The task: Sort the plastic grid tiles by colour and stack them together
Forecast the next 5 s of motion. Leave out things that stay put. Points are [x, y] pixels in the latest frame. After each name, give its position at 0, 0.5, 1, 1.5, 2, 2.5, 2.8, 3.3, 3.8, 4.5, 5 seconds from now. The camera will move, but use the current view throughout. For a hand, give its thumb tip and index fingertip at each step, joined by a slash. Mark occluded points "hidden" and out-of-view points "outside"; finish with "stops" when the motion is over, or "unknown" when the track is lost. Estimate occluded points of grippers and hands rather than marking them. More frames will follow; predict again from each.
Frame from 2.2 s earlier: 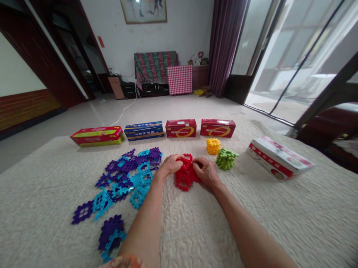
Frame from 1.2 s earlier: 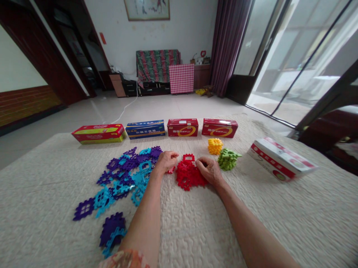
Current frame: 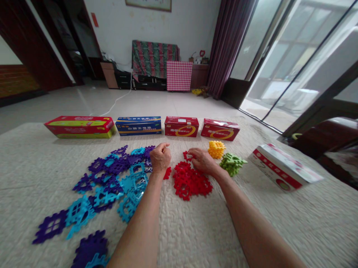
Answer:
red tile with cut-out centre: [189, 156] [188, 153] [188, 153] [181, 154] [182, 154] [190, 154] [190, 155] [190, 154] [190, 154] hidden hidden
solid red square tile: [167, 173] [167, 173] [167, 173] [167, 173] [167, 173] [167, 173] [167, 173] [167, 173] [166, 170] [189, 154] [189, 154]
left hand: [165, 149]/[170, 145] [165, 149]/[170, 145] [165, 149]/[171, 145] [169, 148]/[173, 146] [177, 149]/[179, 148] [170, 146]/[172, 143] [167, 146]/[169, 143] [155, 144]/[155, 140] [151, 144]/[150, 140] [161, 146]/[162, 141] [173, 154]/[179, 150]
right hand: [195, 160]/[187, 155] [192, 170]/[180, 166] [186, 172]/[181, 171] [188, 156]/[183, 155] [186, 160]/[180, 156] [192, 159]/[189, 152] [193, 159]/[188, 152] [175, 167]/[171, 160] [168, 174]/[167, 167] [192, 160]/[188, 147] [193, 163]/[192, 164]

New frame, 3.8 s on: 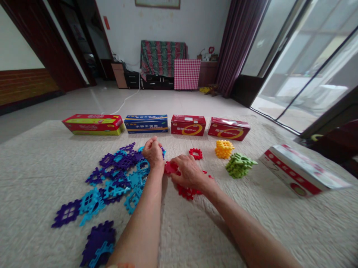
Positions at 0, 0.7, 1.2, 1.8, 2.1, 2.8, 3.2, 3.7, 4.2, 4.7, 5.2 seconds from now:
solid red square tile: [171, 167] [195, 153] [195, 153] [195, 153] [195, 153] [195, 153] [195, 153] hidden hidden hidden hidden
red openwork square tile: hidden hidden hidden hidden [208, 187] [209, 186] [212, 169] [195, 152] [193, 154] [193, 154] hidden
red square grid tile: hidden hidden hidden hidden hidden hidden hidden hidden hidden [189, 176] [194, 152]
left hand: [157, 142]/[157, 138] [167, 144]/[168, 140] [179, 152]/[185, 149] [176, 158]/[183, 155] [175, 157]/[181, 153] [180, 154]/[185, 152] [178, 151]/[183, 148] [176, 150]/[181, 146] unknown
right hand: [174, 172]/[173, 165] [198, 159]/[194, 146] [199, 162]/[198, 163] [198, 166]/[195, 170] [197, 163]/[198, 171] [207, 192]/[207, 173] [212, 177]/[208, 166] [199, 155]/[193, 144] [188, 184]/[190, 179] [193, 178]/[193, 179] [197, 146]/[194, 147]

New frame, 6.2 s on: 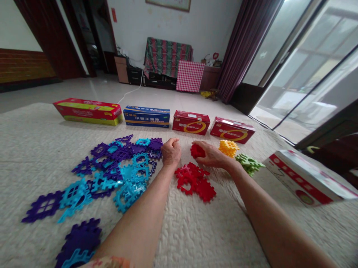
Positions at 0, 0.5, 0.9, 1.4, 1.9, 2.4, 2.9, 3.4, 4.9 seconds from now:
red tile with heart cut-out: [187, 186] [187, 186] [187, 186] [187, 186] [186, 192] [185, 191] [196, 148] [198, 149] [200, 149]
right hand: [197, 157]/[192, 144] [192, 164]/[185, 162] [188, 171]/[186, 171] [189, 173]/[186, 173] [194, 186]/[186, 176] [189, 195]/[182, 184] [192, 154]/[195, 146] [194, 147]/[203, 142] [195, 151]/[200, 144]

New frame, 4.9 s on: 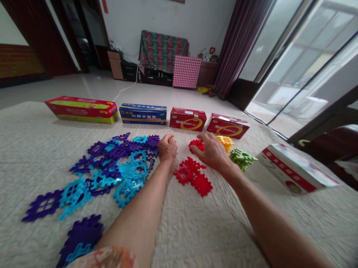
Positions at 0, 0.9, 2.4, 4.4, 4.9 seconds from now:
solid red square tile: [202, 185] [202, 185] [205, 190] [197, 144] [197, 144]
red openwork square tile: hidden hidden [188, 166] [195, 159] [204, 168]
right hand: [192, 147]/[197, 140] [216, 179]/[213, 175] [209, 196]/[206, 188] [199, 160]/[197, 165] [207, 173]/[203, 171]

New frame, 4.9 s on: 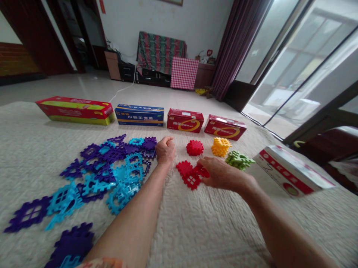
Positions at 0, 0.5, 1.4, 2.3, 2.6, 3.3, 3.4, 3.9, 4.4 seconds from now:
red openwork square tile: [201, 170] [201, 171] [195, 147] hidden hidden hidden hidden hidden hidden
solid red square tile: [184, 168] [184, 168] [184, 168] [194, 145] [195, 140] stops
red four-pane window tile: [192, 180] [192, 180] [192, 180] [192, 180] [192, 180] [191, 183] [191, 181] [194, 175] [194, 170]
right hand: [204, 176]/[200, 174] [203, 178]/[199, 172] [202, 155]/[190, 146] [198, 150]/[190, 141] [200, 144]/[192, 136] [191, 190]/[187, 182] [192, 187]/[187, 182] [194, 177]/[190, 163] [195, 176]/[190, 166]

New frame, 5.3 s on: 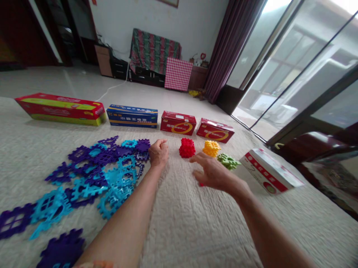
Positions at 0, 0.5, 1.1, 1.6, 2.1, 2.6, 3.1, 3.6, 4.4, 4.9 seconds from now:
red triangular tile: [201, 184] [201, 180] [193, 174] [193, 173] [188, 141] stops
left hand: [163, 145]/[167, 141] [163, 145]/[166, 141] [163, 145]/[166, 141] [163, 145]/[167, 141] [163, 145]/[167, 141] [163, 146]/[167, 141] [164, 156]/[170, 153] [156, 189]/[163, 188] [94, 239]/[97, 228] [100, 206]/[105, 205]
right hand: [197, 172]/[190, 165] [201, 181]/[199, 185] [198, 175]/[191, 173] [197, 177]/[192, 174] [191, 144]/[187, 136] [192, 160]/[185, 155] [184, 175]/[177, 171] [173, 194]/[166, 186] [109, 202]/[127, 179] [125, 198]/[131, 178]

